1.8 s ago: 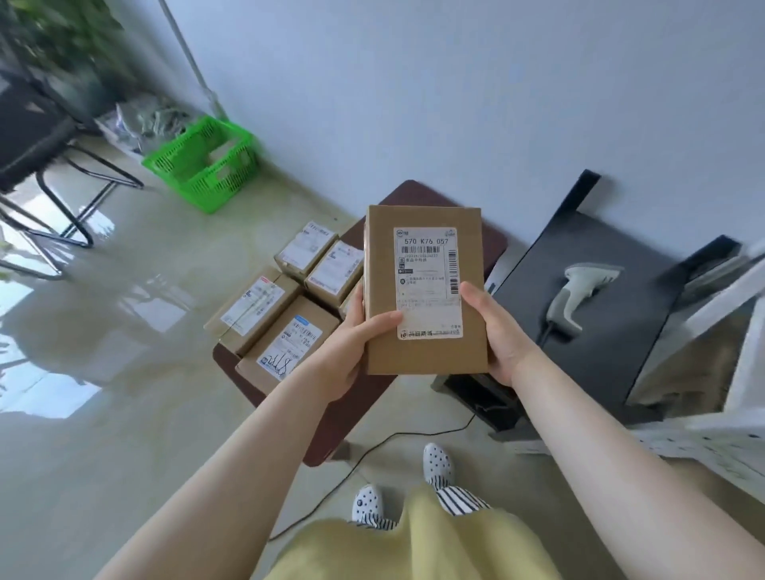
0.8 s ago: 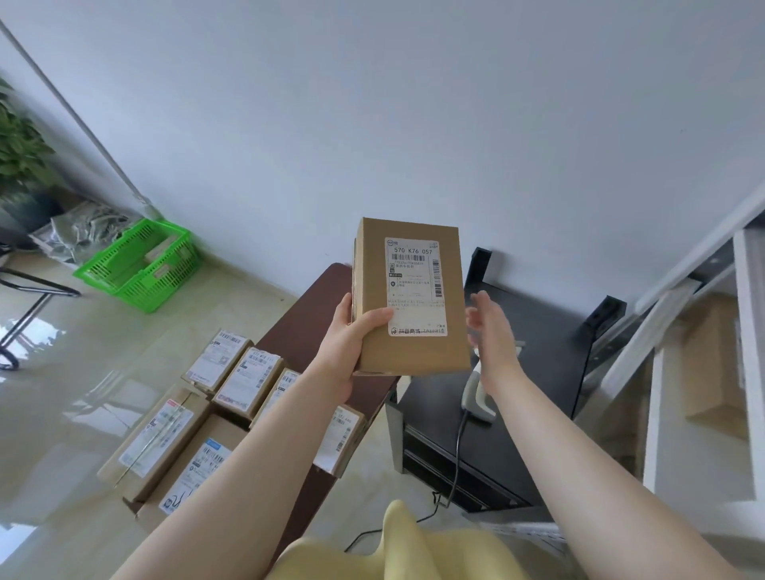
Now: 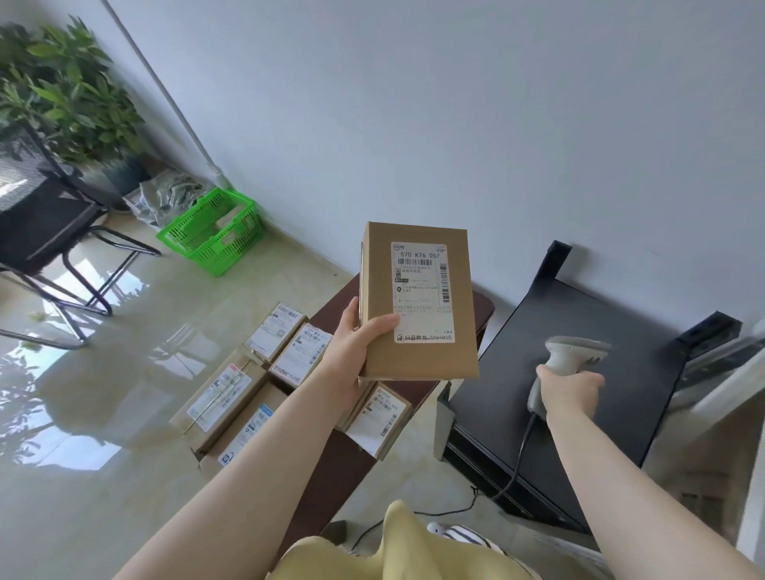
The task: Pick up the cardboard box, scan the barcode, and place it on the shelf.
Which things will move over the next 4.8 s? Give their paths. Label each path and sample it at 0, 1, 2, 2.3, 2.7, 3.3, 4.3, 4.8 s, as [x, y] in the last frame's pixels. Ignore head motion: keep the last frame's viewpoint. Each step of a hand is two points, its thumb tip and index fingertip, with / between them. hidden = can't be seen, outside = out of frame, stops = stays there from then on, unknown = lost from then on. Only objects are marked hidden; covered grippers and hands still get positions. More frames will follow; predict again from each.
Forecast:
cardboard box with white label: [418, 300] [404, 317] [419, 304] [426, 308] [463, 313] [472, 320] outside outside
gray handheld barcode scanner: [562, 366] [508, 320] [496, 296] [569, 327] [571, 361] [562, 365] [559, 381] [559, 381]
left hand: [399, 320]/[385, 297] [381, 338]/[379, 311] [413, 323]/[371, 294] [417, 327]/[378, 298] [451, 333]/[415, 304] [456, 340]/[429, 315] outside/[464, 579] outside
right hand: [541, 370]/[572, 382] [521, 340]/[501, 327] [488, 280]/[470, 298] [547, 316]/[553, 335] [550, 360]/[576, 372] [561, 365]/[583, 375] outside outside

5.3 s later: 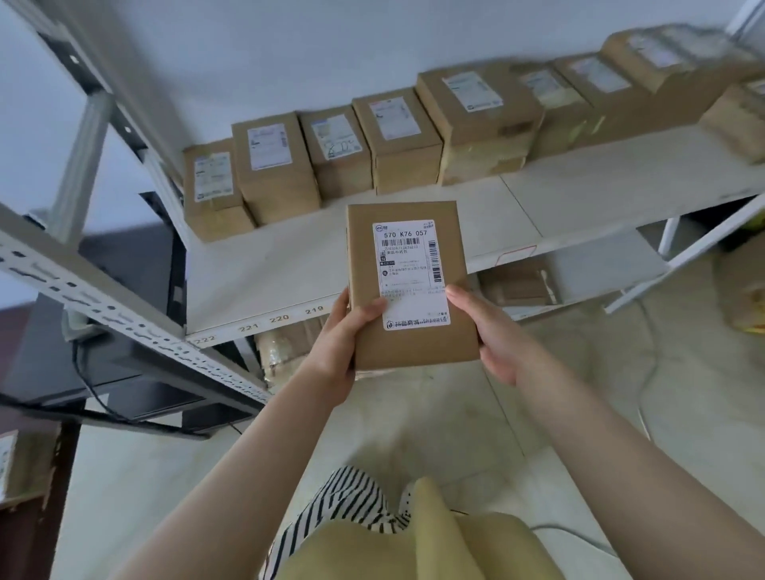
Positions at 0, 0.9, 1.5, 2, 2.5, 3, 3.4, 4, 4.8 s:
cardboard box with white label: [412, 285] [655, 134] outside outside outside outside outside outside outside
left hand: [387, 308]/[380, 284] [605, 169]/[584, 171] outside/[725, 158] [756, 124]/[726, 144] [759, 113]/[723, 137] [752, 119]/[721, 133] [750, 123]/[730, 127] [752, 113]/[685, 139] [582, 215]/[585, 217]
right hand: [440, 286]/[429, 291] [658, 168]/[625, 192] outside outside outside outside/[763, 147] outside/[757, 152] outside [637, 174]/[636, 180]

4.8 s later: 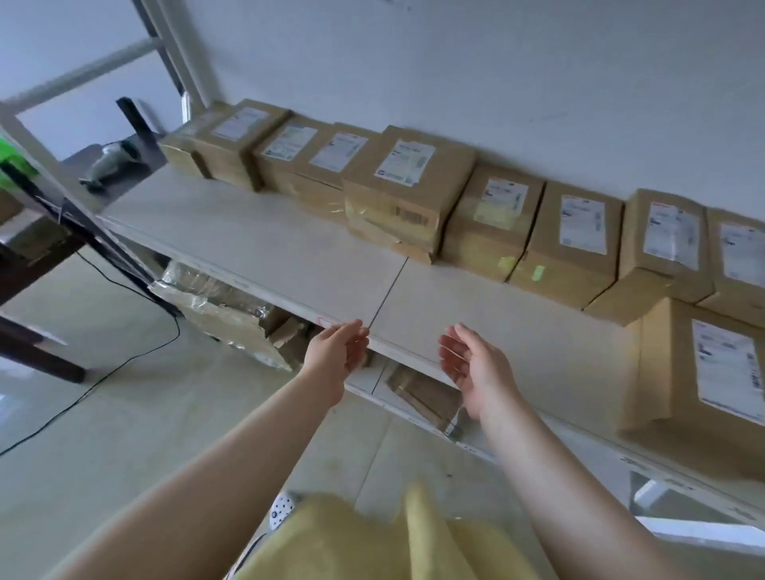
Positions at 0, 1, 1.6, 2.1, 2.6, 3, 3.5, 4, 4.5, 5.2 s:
left hand: [362, 326]/[363, 329] outside outside outside outside outside outside outside outside outside
right hand: [452, 329]/[446, 334] [44, 246]/[52, 252] outside outside outside outside outside outside outside outside

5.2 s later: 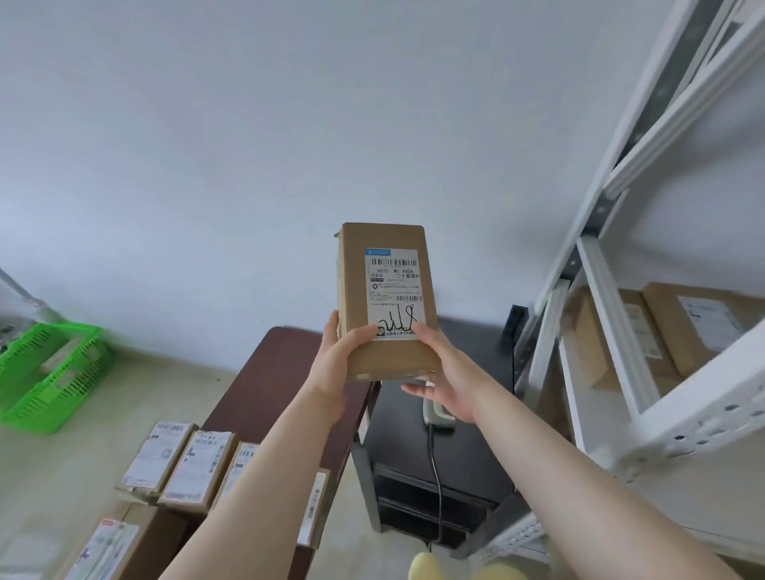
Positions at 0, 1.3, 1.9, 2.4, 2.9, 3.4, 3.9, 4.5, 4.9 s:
gray handheld barcode scanner: [435, 409] [436, 347] [392, 338] [380, 357] [375, 335] [378, 335] [439, 352] [442, 378] [444, 380]
cardboard box with blue-marked label and handwriting: [388, 300] [338, 342] [314, 349] [311, 350] [316, 349] [317, 353] [321, 356] [350, 353] [354, 353]
left hand: [379, 331]/[366, 307] [338, 362]/[310, 350] [321, 372]/[274, 364] [321, 372]/[270, 368] [331, 373]/[279, 365] [331, 374]/[281, 367] [333, 379]/[288, 371] [355, 380]/[316, 368] [357, 384]/[320, 369]
right hand: [409, 327]/[402, 323] [429, 358]/[438, 357] [389, 327]/[372, 347] [373, 346]/[364, 368] [366, 322]/[351, 342] [371, 322]/[358, 343] [424, 345]/[434, 359] [433, 384]/[445, 392] [443, 375]/[449, 390]

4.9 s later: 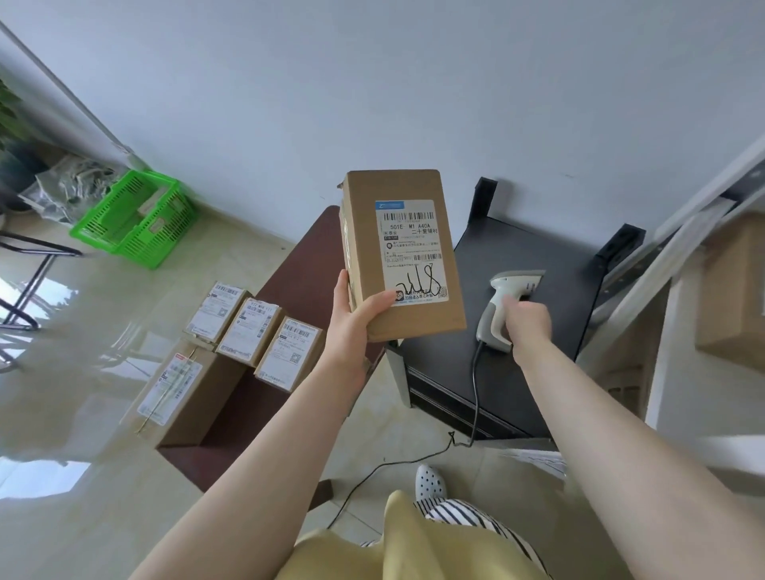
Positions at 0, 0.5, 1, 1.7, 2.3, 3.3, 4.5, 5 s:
cardboard box with blue-marked label and handwriting: [403, 255] [416, 419] outside outside hidden hidden hidden hidden
left hand: [397, 295]/[361, 267] [399, 461]/[395, 390] outside outside outside unknown
right hand: [504, 296]/[507, 314] [448, 477]/[443, 405] outside outside outside unknown

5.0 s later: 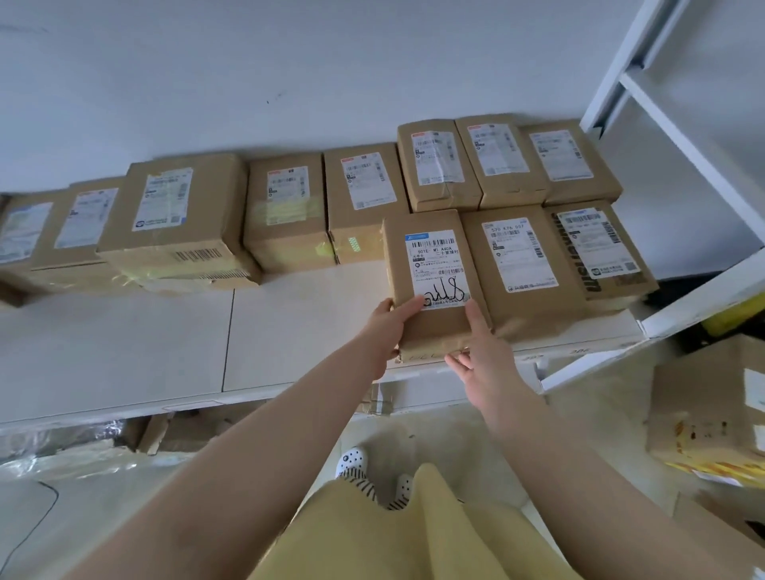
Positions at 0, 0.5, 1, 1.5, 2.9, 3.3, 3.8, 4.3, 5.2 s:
left hand: [426, 297]/[412, 303] [296, 373]/[299, 374] outside outside outside outside outside outside outside
right hand: [466, 300]/[467, 328] [362, 368]/[357, 387] [27, 463]/[34, 470] outside outside outside outside outside outside

